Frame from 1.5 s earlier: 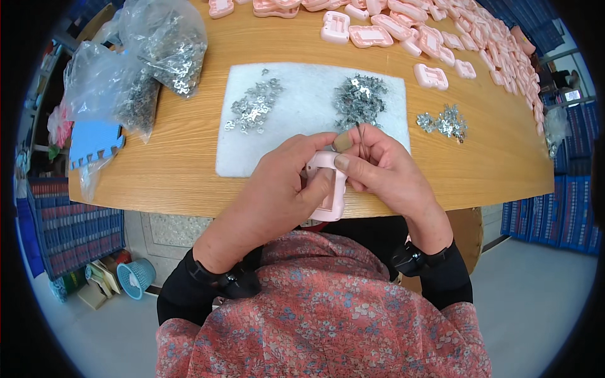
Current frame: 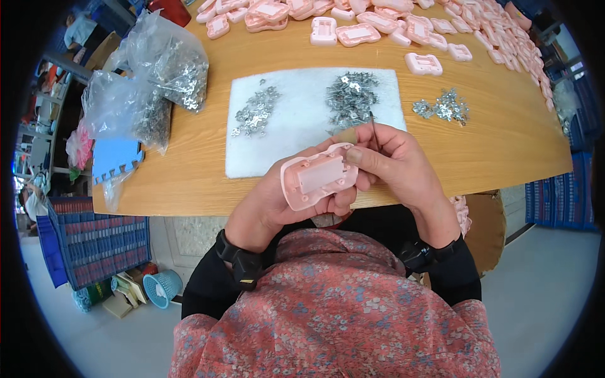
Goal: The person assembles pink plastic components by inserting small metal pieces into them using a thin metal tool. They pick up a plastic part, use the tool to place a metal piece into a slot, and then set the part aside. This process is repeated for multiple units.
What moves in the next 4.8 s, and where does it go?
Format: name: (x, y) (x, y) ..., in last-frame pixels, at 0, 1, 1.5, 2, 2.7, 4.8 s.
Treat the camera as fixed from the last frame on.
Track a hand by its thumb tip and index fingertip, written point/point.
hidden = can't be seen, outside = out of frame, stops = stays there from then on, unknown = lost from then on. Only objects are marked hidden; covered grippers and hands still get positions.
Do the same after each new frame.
pink plastic battery casing: (320, 176) (342, 167) (356, 156) (378, 131) (399, 123) (395, 169)
thin metal tool: (375, 133) (435, 118) (445, 135) (447, 131) (450, 126) hidden
left hand: (320, 141)/(360, 143) (342, 174)/(354, 155) (376, 164)/(378, 142) (408, 135)/(401, 118) (426, 120)/(415, 107) (394, 113)/(413, 152)
right hand: (349, 152)/(340, 143) (430, 118)/(435, 111) (437, 135)/(441, 129) (438, 129)/(440, 134) (430, 132)/(428, 133) (406, 146)/(401, 138)

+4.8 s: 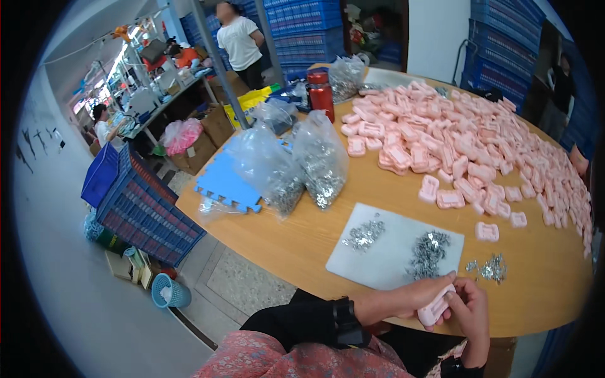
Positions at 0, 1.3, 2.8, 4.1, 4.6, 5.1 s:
pink plastic battery casing: (437, 306) (432, 296) (434, 291) (432, 292) (409, 281) (397, 272)
thin metal tool: hidden hidden hidden (469, 277) (453, 274) (418, 277)
left hand: (451, 268)/(453, 298) (444, 260)/(452, 273) (430, 260)/(436, 263) (434, 268)/(442, 270) (415, 251)/(429, 257) (397, 243)/(416, 253)
right hand: (450, 293)/(449, 286) (452, 283)/(451, 281) (453, 279)/(452, 274) (449, 280)/(447, 278) (443, 281)/(440, 277) (422, 288)/(423, 273)

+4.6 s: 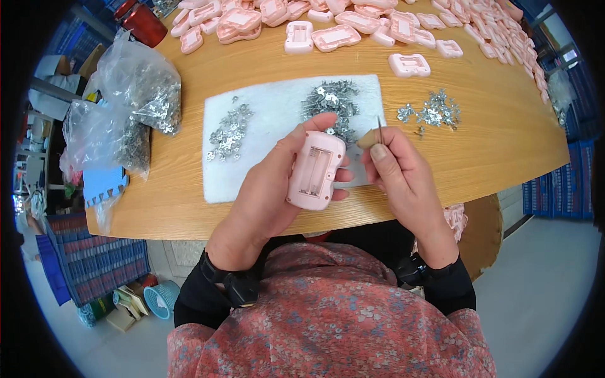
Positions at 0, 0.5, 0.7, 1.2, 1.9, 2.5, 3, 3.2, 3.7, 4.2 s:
pink plastic battery casing: (316, 171) (292, 166) (287, 170) (287, 173) (287, 175) (288, 175) (289, 176) (287, 174) (288, 176) (292, 172)
thin metal tool: (381, 136) (326, 159) (311, 158) (305, 160) (306, 162) (305, 162) (304, 164) (304, 161) (305, 163) (324, 134)
left hand: (298, 125)/(332, 123) (266, 127)/(309, 125) (261, 134)/(303, 130) (262, 137)/(303, 134) (260, 138)/(301, 135) (260, 139)/(300, 135) (264, 141)/(300, 136) (258, 138)/(298, 133) (263, 143)/(297, 136) (262, 135)/(306, 124)
right hand: (369, 152)/(361, 146) (341, 172)/(330, 151) (331, 175)/(318, 153) (323, 172)/(312, 154) (322, 172)/(315, 165) (323, 171)/(312, 161) (319, 170)/(311, 163) (322, 168)/(313, 164) (319, 170)/(309, 159) (312, 149)/(310, 147)

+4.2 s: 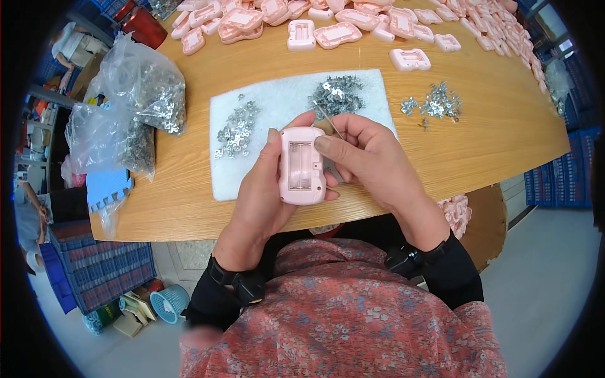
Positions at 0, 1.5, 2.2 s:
pink plastic battery casing: (302, 165) (295, 160) (469, 206)
left hand: (271, 129)/(314, 119) (293, 136)/(323, 115) (333, 65)/(335, 62)
right hand: (321, 142)/(319, 141) (342, 165)/(336, 143) (483, 199)/(478, 201)

